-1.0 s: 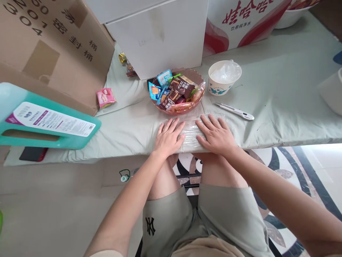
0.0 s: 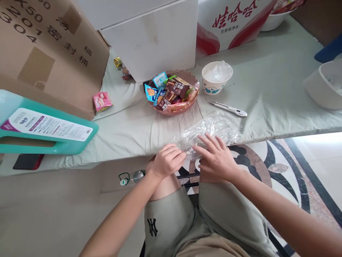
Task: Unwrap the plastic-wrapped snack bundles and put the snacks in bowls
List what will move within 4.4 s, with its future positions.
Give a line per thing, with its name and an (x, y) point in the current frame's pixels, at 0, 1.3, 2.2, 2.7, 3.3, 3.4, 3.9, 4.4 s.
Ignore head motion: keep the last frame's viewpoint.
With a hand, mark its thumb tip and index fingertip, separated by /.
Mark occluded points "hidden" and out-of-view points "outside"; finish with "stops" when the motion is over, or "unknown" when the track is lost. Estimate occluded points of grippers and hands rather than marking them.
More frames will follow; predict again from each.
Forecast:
clear plastic wrap sheet: (207, 132) (214, 136) (210, 142) (191, 132) (191, 131) (191, 133) (200, 135) (200, 137)
left hand: (183, 155)/(186, 156) (215, 152)/(213, 146) (204, 155)/(208, 144) (183, 139)/(184, 133) (188, 139)/(191, 129) (190, 144)/(190, 130) (195, 143)/(200, 141) (199, 138)/(200, 135)
right hand: (201, 159)/(192, 147) (228, 134)/(226, 138) (221, 148)/(211, 143) (206, 135)/(200, 130) (194, 142)/(189, 131) (194, 146)/(190, 132) (210, 145)/(211, 127) (202, 137)/(201, 135)

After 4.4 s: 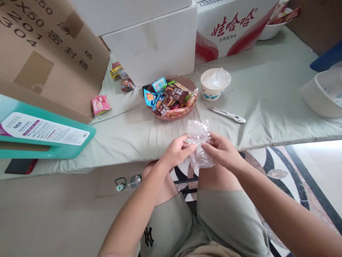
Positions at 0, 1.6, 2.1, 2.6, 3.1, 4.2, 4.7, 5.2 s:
clear plastic wrap sheet: (199, 143) (211, 83) stops
left hand: (198, 145)/(199, 141) (178, 132)/(181, 135) (180, 132)/(182, 136) (180, 132)/(181, 135) (133, 118)/(125, 112) (127, 112)/(123, 110) (142, 103)/(137, 99) (125, 108)/(125, 109)
right hand: (201, 144)/(200, 142) (202, 68)/(211, 75) (196, 134)/(207, 142) (202, 136)/(212, 145) (178, 129)/(182, 138) (178, 95)/(177, 95) (164, 90)/(163, 88) (120, 92)/(117, 90)

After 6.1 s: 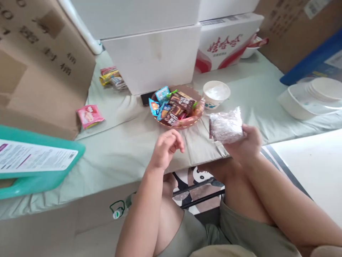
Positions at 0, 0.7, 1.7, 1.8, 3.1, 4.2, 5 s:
white utility knife: hidden (228, 118) (220, 126) (219, 126) (222, 124) (244, 129) (242, 123)
brown snack packets: (226, 127) (195, 138) (203, 139) (201, 142) (202, 139) (207, 137) (211, 138)
clear plastic wrap sheet: (227, 125) (197, 136) (204, 139) (202, 142) (203, 139) (207, 137) (211, 137)
left hand: (180, 131)/(179, 141) (197, 140)/(193, 141) (196, 143)/(201, 137) (196, 141)/(200, 137) (200, 142)/(198, 135) (204, 141)/(201, 137) (210, 142)/(204, 133)
right hand: (237, 125)/(224, 118) (231, 123)/(228, 117) (217, 128)/(216, 134) (217, 130)/(219, 137) (220, 128)/(218, 130) (217, 127)/(218, 128) (218, 122)/(229, 129)

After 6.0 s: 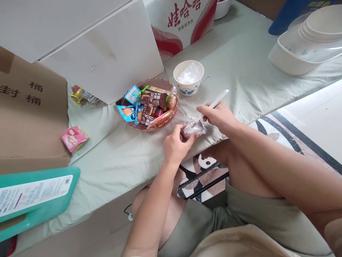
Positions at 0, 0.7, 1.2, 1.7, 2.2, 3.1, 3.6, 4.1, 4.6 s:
white utility knife: (215, 104) (208, 105) (205, 106) stops
brown snack packets: (194, 128) (188, 128) (181, 132) (179, 135) (176, 136) (172, 134) (175, 134) (183, 136) (193, 84)
clear plastic wrap sheet: (194, 128) (189, 127) (180, 131) (166, 141) (160, 143) (160, 157) (153, 155) (151, 152) (158, 151)
left hand: (193, 134)/(186, 128) (183, 133)/(180, 127) (180, 136)/(175, 129) (153, 146)/(154, 144) (155, 147)/(148, 139) (131, 140)/(132, 151) (95, 152)/(106, 161) (99, 156)/(99, 161) (111, 149)/(110, 155)
right hand: (198, 109)/(206, 117) (214, 106)/(207, 99) (183, 138)/(180, 133) (195, 125)/(191, 123) (187, 135)/(180, 124) (171, 147)/(174, 148) (179, 148)/(166, 132) (182, 149)/(174, 131) (175, 105)/(177, 76)

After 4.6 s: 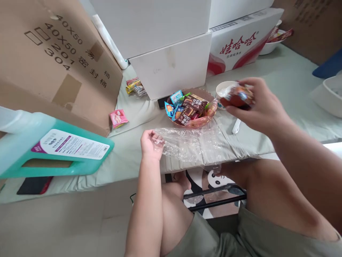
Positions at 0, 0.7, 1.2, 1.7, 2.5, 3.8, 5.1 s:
brown snack packets: (238, 96) (172, 103) stops
clear plastic wrap sheet: (190, 144) (190, 148) (186, 148) (205, 137) (201, 137) (203, 135) (203, 156)
left hand: (154, 131)/(152, 134) (171, 129)/(167, 134) (170, 130)/(163, 127) (177, 138)/(170, 128) (171, 128)/(167, 129) (168, 126)/(163, 126) (184, 135)/(179, 126)
right hand: (222, 108)/(230, 87) (205, 140)/(204, 142) (211, 147)/(208, 148) (231, 114)/(225, 122) (231, 120)/(224, 117) (233, 118)/(236, 118) (210, 157)/(209, 158)

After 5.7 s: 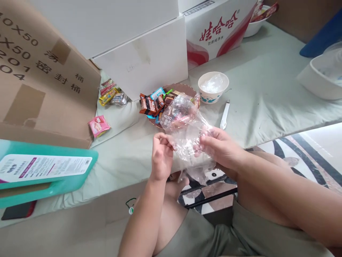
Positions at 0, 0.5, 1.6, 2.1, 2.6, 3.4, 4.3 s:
clear plastic wrap sheet: (186, 132) (192, 128) (183, 132) (198, 174) (195, 135) (193, 138) (200, 126)
left hand: (161, 148)/(166, 139) (176, 149)/(154, 131) (177, 147)/(179, 144) (174, 154)/(171, 149) (176, 138)/(168, 130) (169, 132)/(166, 131) (190, 148)/(189, 129)
right hand: (199, 137)/(201, 142) (200, 137)/(207, 111) (198, 150)/(191, 138) (196, 160)/(204, 160) (204, 121)/(207, 121) (203, 132)/(203, 120) (219, 120)/(220, 99)

